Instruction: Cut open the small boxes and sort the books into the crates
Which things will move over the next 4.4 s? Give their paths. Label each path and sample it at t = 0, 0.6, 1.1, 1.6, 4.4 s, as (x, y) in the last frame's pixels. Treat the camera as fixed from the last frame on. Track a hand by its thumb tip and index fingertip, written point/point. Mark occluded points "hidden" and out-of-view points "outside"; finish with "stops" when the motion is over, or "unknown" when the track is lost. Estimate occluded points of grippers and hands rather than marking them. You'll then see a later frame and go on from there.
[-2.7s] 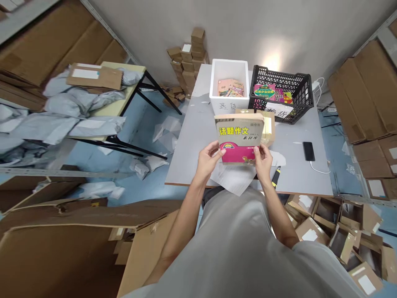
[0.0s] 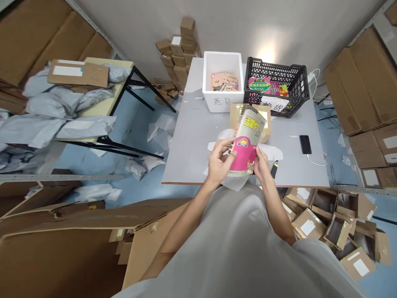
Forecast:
grey and magenta book: (246, 142) (220, 146) (226, 154) (227, 163) hidden
left hand: (235, 150)/(236, 139) (241, 159)/(245, 159) (232, 152)/(236, 154) (222, 161)/(219, 156) (240, 95)/(241, 92)
right hand: (255, 145)/(249, 147) (216, 171)/(211, 165) (228, 163)/(231, 157) (252, 158)/(252, 150) unknown

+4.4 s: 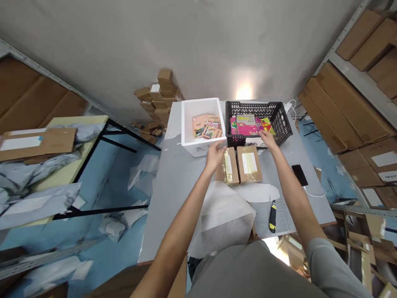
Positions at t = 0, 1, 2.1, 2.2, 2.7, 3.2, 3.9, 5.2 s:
white foam wrapping sheet: (222, 217) (223, 241) (219, 280) (219, 280) (205, 261) (230, 237) (229, 241) (239, 227)
opened small cardboard box: hidden outside outside outside outside (224, 289) (229, 252) (237, 228)
left hand: (225, 147)/(225, 142) (191, 239)/(196, 234) (221, 294)/(231, 232) (196, 267)/(225, 228) (196, 247)/(204, 233) (221, 234)/(221, 219) (223, 239)/(221, 225) (210, 224)/(215, 221)

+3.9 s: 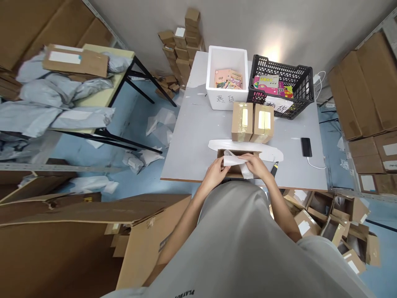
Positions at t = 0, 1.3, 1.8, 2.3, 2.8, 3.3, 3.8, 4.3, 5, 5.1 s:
white foam wrapping sheet: (237, 161) (241, 163) (254, 199) (290, 241) (380, 297) hidden hidden hidden hidden hidden
opened small cardboard box: (238, 165) (241, 167) (252, 207) (287, 246) (370, 290) (394, 285) hidden hidden hidden hidden
left hand: (230, 166)/(230, 158) (219, 160)/(222, 161) (230, 196)/(233, 198) (274, 233)/(272, 235) (376, 268)/(364, 266) (387, 275)/(372, 268) (283, 226)/(277, 223) (234, 182)/(235, 179) (254, 129)/(243, 119) (251, 128)/(236, 120)
right hand: (247, 161)/(235, 157) (262, 161)/(257, 161) (287, 207)/(278, 199) unknown

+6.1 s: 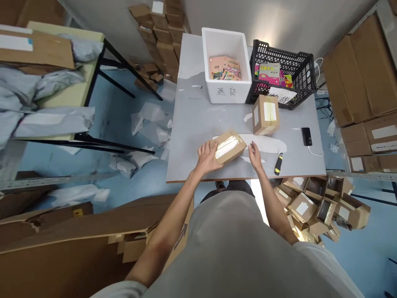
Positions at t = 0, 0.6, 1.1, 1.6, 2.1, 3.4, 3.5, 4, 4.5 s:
taped small cardboard box: (228, 147) (224, 160) (228, 162) (227, 163) (227, 161) (225, 158) stops
right hand: (249, 145)/(250, 142) (233, 175)/(241, 166) (239, 170)/(245, 163) (240, 168)/(243, 164) (244, 175)/(242, 172) (240, 171)/(239, 166) (241, 168)/(240, 163) (241, 169)/(239, 169) (241, 170)/(241, 167)

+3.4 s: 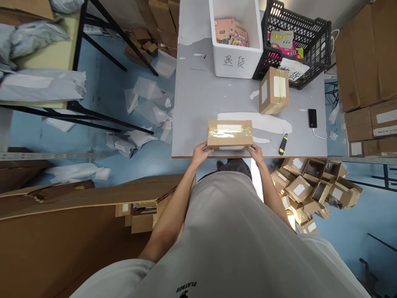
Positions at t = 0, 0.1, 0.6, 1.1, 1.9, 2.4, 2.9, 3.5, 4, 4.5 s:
taped small cardboard box: (230, 135) (229, 133) (227, 140) (229, 136) (232, 138) (237, 132) (237, 136) (236, 131) (235, 137) (233, 138)
left hand: (213, 149)/(212, 144) (212, 146)/(211, 142) (206, 148)/(208, 144) (212, 147)/(210, 145) (212, 140)/(210, 137) (221, 139)/(218, 136) (217, 137)/(218, 143) (220, 141)/(216, 139) (218, 135)/(214, 137) (222, 149)/(217, 144)
right hand: (246, 147)/(245, 143) (247, 144)/(246, 140) (247, 145)/(244, 147) (247, 145)/(247, 144) (254, 141)/(251, 140) (255, 137)/(252, 140) (258, 137)/(254, 142) (257, 137)/(254, 138) (255, 131)/(252, 136) (250, 147)/(249, 141)

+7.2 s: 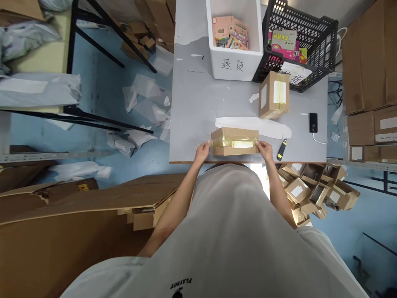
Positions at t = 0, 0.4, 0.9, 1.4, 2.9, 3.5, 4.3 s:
taped small cardboard box: (235, 142) (240, 139) (225, 142) (227, 143) (239, 147) (225, 146) (238, 146)
left hand: (211, 138)/(212, 146) (226, 139)/(224, 141) (214, 143)/(209, 141) (215, 143)/(210, 141) (222, 146)/(218, 149) (204, 144)/(202, 145) (223, 144)/(221, 144)

